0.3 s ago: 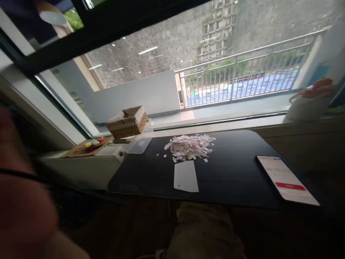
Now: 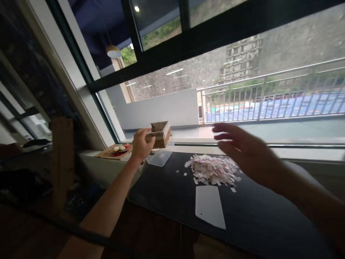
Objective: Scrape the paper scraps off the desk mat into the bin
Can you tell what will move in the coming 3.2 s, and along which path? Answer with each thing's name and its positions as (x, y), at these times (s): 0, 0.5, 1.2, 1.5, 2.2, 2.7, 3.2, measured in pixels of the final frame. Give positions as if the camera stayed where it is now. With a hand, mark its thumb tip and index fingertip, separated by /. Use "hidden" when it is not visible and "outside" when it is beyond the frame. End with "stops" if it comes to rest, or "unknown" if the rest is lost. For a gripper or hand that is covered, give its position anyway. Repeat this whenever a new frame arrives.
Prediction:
wicker basket with cloth lining: (158, 135) (159, 137) (161, 137) (164, 134) (188, 132) (201, 139) (205, 141)
clear plastic container: (160, 158) (160, 158) (160, 158) (160, 158) (159, 150) (158, 147) (157, 147)
left hand: (151, 136)/(149, 130) (147, 145)/(147, 135) unknown
right hand: (203, 140)/(198, 128) (157, 140)/(155, 135) (160, 141)/(161, 137) (165, 138)/(165, 134) (202, 138)/(196, 137) (221, 147)/(214, 147) (228, 151)/(219, 151)

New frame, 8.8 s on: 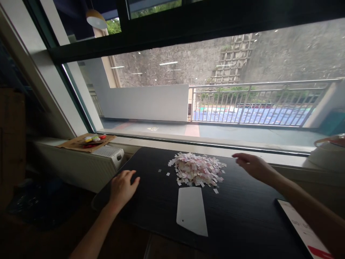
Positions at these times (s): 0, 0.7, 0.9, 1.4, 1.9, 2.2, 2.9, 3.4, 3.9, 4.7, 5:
left hand: (136, 179)/(135, 174) (168, 193)/(172, 186) (168, 192)/(172, 185) (168, 190)/(171, 184) (168, 190)/(171, 183) (166, 220)/(170, 205) (151, 256)/(157, 238) unknown

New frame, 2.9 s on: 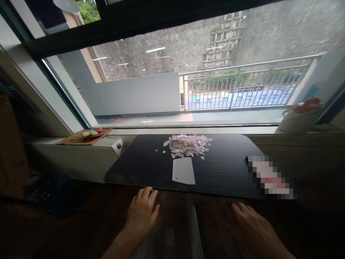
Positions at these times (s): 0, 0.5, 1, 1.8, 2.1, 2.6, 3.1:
wicker basket with cloth lining: (224, 229) (233, 229) (228, 231) (229, 227) (222, 224) (216, 224) (217, 219)
clear plastic container: (170, 227) hidden hidden (170, 218) (163, 217) (161, 217) (164, 219)
white plastic scraper: (183, 170) (183, 170) (183, 170) (183, 170) (183, 170) (178, 170) (193, 167)
right hand: (234, 214)/(226, 217) (247, 227)/(242, 229) (243, 225)/(239, 227) (244, 217)/(240, 220) (239, 215)/(235, 213) (173, 194)/(174, 169) (198, 174)/(190, 169)

